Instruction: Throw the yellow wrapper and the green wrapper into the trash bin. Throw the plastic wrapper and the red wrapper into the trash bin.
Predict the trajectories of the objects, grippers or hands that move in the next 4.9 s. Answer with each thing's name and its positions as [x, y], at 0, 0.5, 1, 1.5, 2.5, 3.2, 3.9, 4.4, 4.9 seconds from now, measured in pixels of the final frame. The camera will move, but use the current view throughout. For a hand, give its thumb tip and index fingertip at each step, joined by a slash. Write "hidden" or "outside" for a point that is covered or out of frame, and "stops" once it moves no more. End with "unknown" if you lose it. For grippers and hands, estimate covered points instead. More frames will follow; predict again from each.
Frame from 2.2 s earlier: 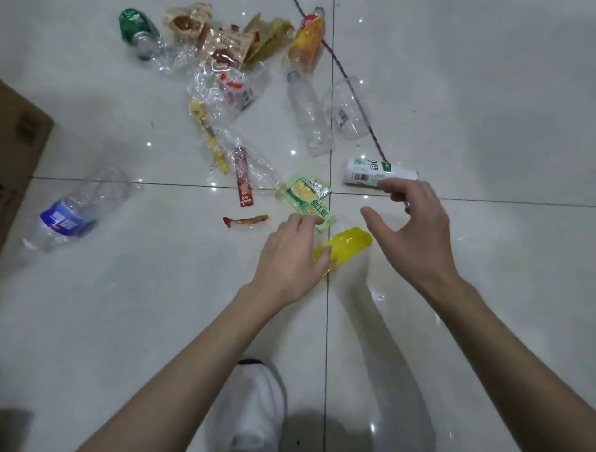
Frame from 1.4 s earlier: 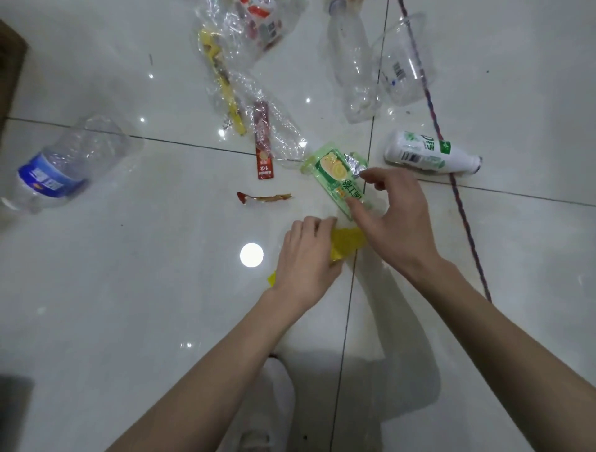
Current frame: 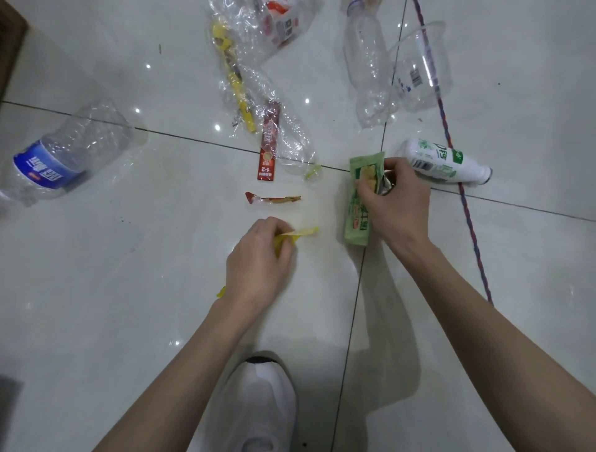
wide yellow wrapper: [277, 244] [411, 222] outside hidden hidden hidden hidden hidden hidden
green snack wrapper: [363, 199] [542, 234] outside hidden hidden hidden hidden hidden hidden
left hand: [288, 237]/[289, 231] [426, 215]/[438, 203] outside unknown
right hand: [360, 179]/[373, 169] [558, 206]/[570, 203] outside unknown

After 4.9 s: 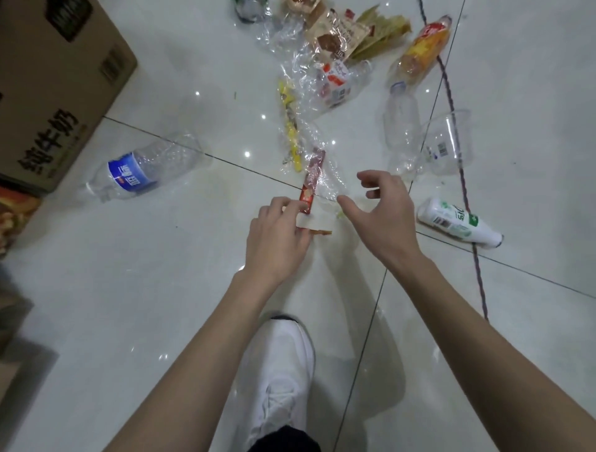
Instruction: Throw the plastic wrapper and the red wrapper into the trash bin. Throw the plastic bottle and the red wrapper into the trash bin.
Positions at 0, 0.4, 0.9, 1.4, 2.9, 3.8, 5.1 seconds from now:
small red-orange wrapper: [312, 231] [294, 219] [267, 204] [428, 206] hidden hidden hidden
clear crinkled plastic wrapper: [323, 174] [323, 174] [328, 166] [525, 178] hidden hidden hidden
left hand: [304, 230]/[304, 209] [281, 220]/[282, 218] [256, 208]/[260, 205] [406, 205]/[412, 203] unknown
right hand: [341, 198]/[357, 176] [319, 181]/[345, 159] [318, 190]/[349, 162] [501, 224]/[572, 203] unknown

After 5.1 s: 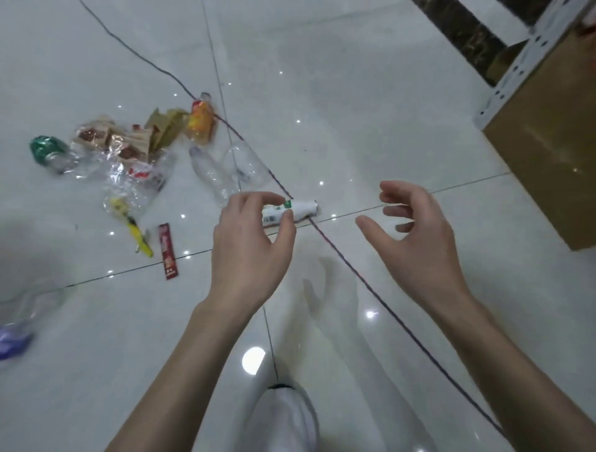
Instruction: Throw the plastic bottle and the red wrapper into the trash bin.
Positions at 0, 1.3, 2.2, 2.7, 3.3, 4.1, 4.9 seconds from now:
clear bottle with blue label: [21, 326] [21, 326] [89, 291] [134, 269] [306, 205] outside hidden
red Nescafe stick wrapper: [168, 251] [168, 251] [172, 248] [195, 225] [378, 191] hidden hidden
left hand: [287, 210]/[284, 200] [45, 303]/outside [96, 275]/[63, 283] [132, 234]/[104, 237] [332, 184]/[300, 168] unknown
right hand: [360, 220]/[379, 185] [140, 257]/[145, 232] [159, 255]/[174, 229] [193, 233]/[193, 226] [374, 202]/[377, 189] unknown

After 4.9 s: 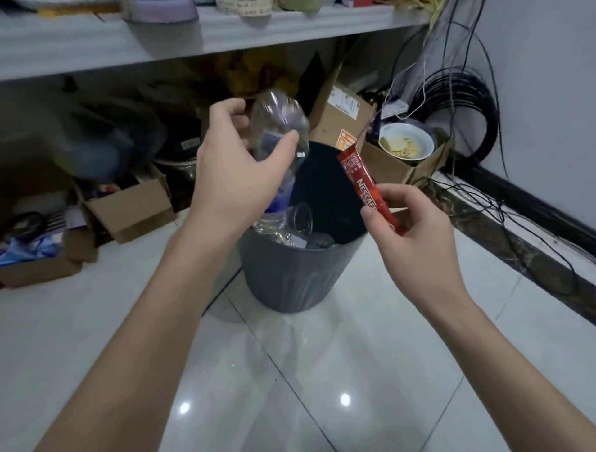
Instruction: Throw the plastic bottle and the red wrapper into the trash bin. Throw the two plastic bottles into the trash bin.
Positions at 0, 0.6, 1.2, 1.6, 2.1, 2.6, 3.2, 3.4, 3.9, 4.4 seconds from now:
clear bottle with blue label: [277, 163] [266, 215] hidden hidden hidden hidden hidden hidden hidden hidden
red Nescafe stick wrapper: [368, 189] [268, 208] hidden hidden hidden hidden hidden hidden hidden hidden
left hand: [294, 131]/[245, 97] [194, 98]/[166, 78] unknown
right hand: [366, 208]/[368, 191] [300, 150]/[307, 136] unknown

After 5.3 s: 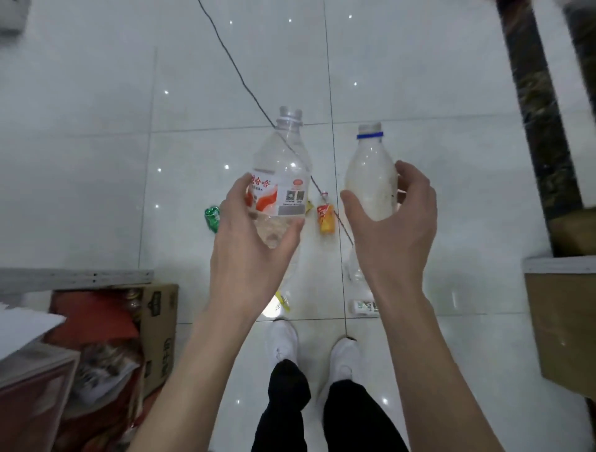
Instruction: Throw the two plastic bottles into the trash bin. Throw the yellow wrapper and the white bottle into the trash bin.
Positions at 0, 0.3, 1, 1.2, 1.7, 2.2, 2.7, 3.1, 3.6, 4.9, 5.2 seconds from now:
clear bottle with red and white label: [278, 196] [344, 18] hidden hidden hidden hidden outside outside hidden hidden hidden
unlabeled clear bottle with blue neck ring: [371, 196] outside hidden hidden hidden hidden hidden outside outside hidden hidden
left hand: [303, 219]/[249, 175] [459, 151]/outside unknown

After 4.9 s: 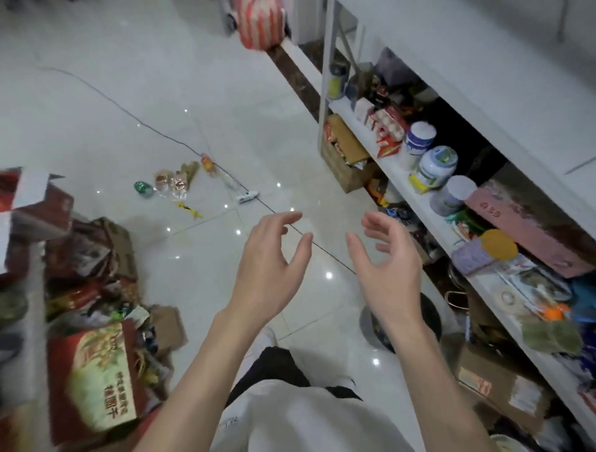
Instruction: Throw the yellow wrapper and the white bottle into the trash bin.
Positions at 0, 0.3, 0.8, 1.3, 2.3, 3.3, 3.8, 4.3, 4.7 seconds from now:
thin yellow and clear wrapper: [189, 210] [189, 210] [189, 210] [189, 210] [189, 210] [189, 210] [190, 209] [174, 177] [143, 97]
white bottle with green label: [248, 197] [248, 197] [248, 197] [248, 197] [248, 197] [246, 198] [242, 196] [222, 162] [192, 91]
left hand: [309, 234]/[302, 214] [181, 215]/[176, 200] [106, 189]/[101, 182] [126, 111]/[121, 109] [180, 183]/[175, 183] [192, 207]/[188, 207] [189, 209]/[189, 207] [171, 176]/[171, 173] [140, 97]/[141, 91]
right hand: [350, 237]/[364, 213] [248, 204]/[256, 183] [184, 166]/[187, 149] [194, 109]/[197, 97] [222, 175]/[225, 168] [240, 203]/[242, 193] [238, 200]/[238, 191] [215, 165]/[218, 156] [181, 90]/[190, 81]

